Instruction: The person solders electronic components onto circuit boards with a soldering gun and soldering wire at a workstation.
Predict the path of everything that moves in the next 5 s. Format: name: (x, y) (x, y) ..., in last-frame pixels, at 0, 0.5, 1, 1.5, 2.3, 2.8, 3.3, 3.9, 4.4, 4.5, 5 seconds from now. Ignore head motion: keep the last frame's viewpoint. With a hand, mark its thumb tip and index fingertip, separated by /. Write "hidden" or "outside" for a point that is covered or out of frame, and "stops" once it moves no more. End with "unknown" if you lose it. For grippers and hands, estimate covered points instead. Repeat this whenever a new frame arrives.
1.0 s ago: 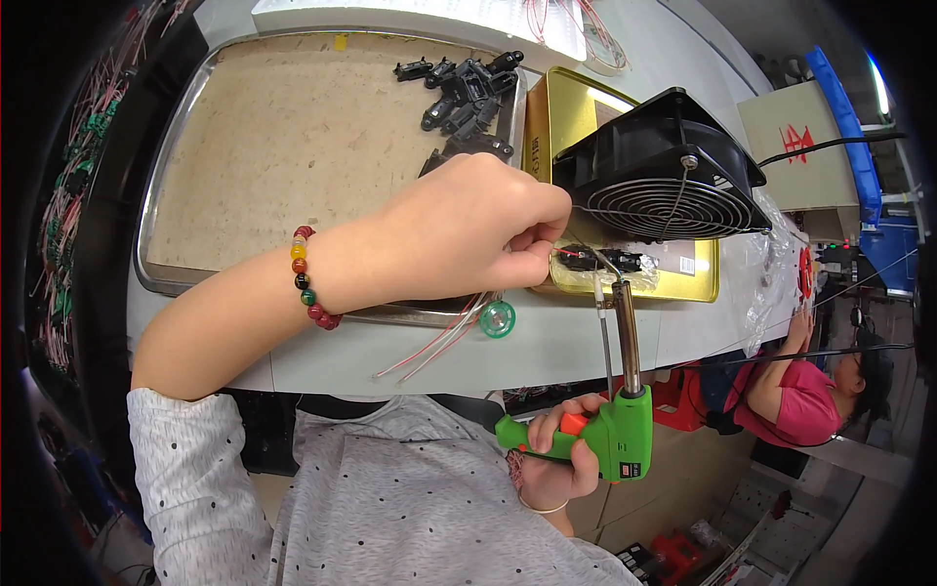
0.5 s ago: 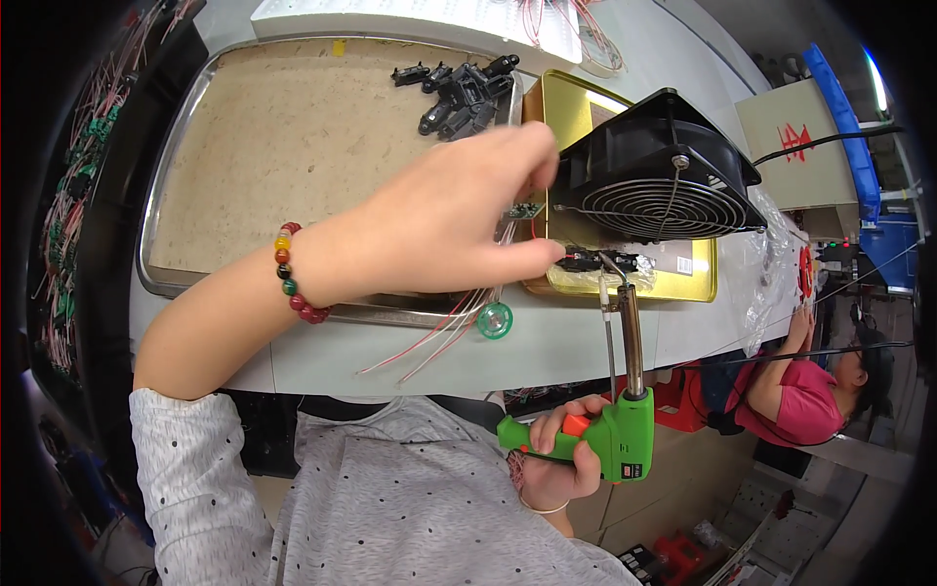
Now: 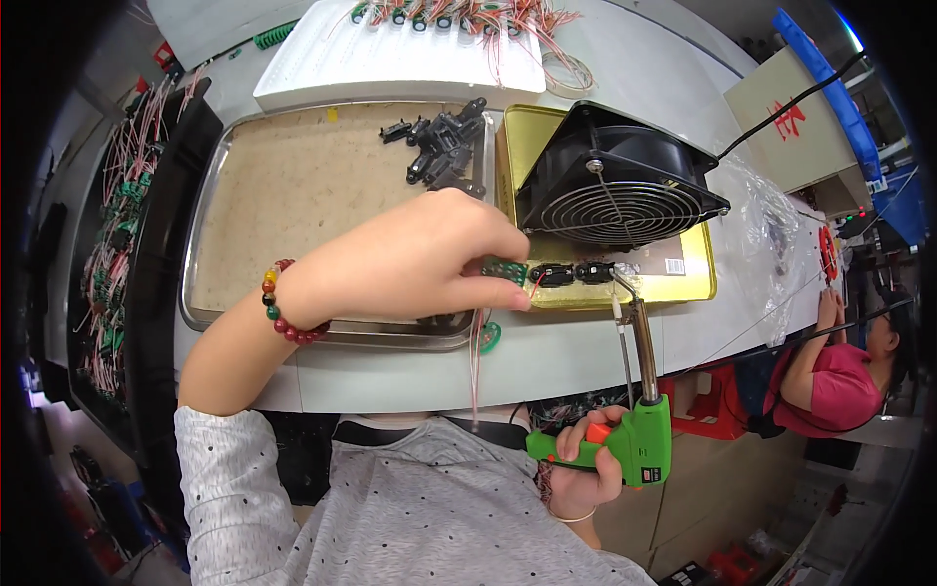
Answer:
green soldering gun: (638, 435) (641, 437) (643, 430) (644, 437) (662, 453) (661, 445) (657, 439) (649, 448) stops
wired circuit board with black part: (505, 271) (232, 79) (148, 182) hidden hidden hidden hidden hidden hidden hidden hidden
left hand: (521, 306)/(501, 270) (247, 76)/(252, 85) (147, 164)/(147, 172) (157, 114)/(142, 113) (405, 26)/(382, 3) (347, 2)/outside outside outside outside outside outside
right hand: (604, 455)/(614, 406) (603, 453)/(616, 402) (605, 448)/(615, 405) (604, 453)/(615, 402) (625, 463)/(638, 419) (627, 456)/(639, 413) (626, 451)/(633, 409) (618, 460)/(627, 415) (610, 466)/(625, 422) stops

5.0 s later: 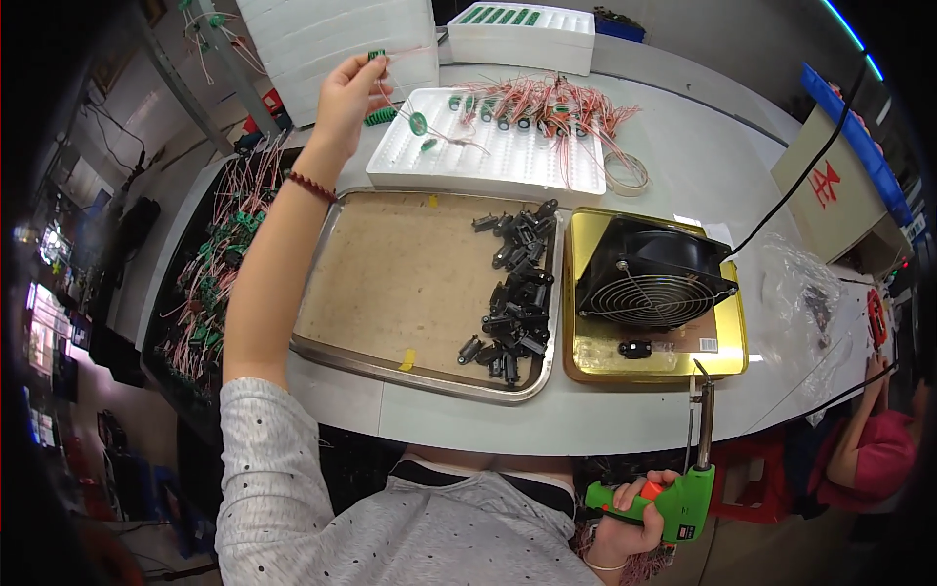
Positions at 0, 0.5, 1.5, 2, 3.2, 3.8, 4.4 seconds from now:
green circuit board with wires and round disc: (378, 57) (379, 110) (415, 263) (415, 263) (415, 263) (428, 280) (428, 269)
small circuit board with red and white wires: (447, 145) (447, 145) (464, 162) (461, 152) (458, 159) stops
left hand: (381, 60)/(388, 64) (374, 99)/(380, 105) (453, 175)/(461, 155) (445, 156)/(454, 150) (436, 146)/(440, 140) (418, 284)/(414, 274) (433, 283)/(425, 270)

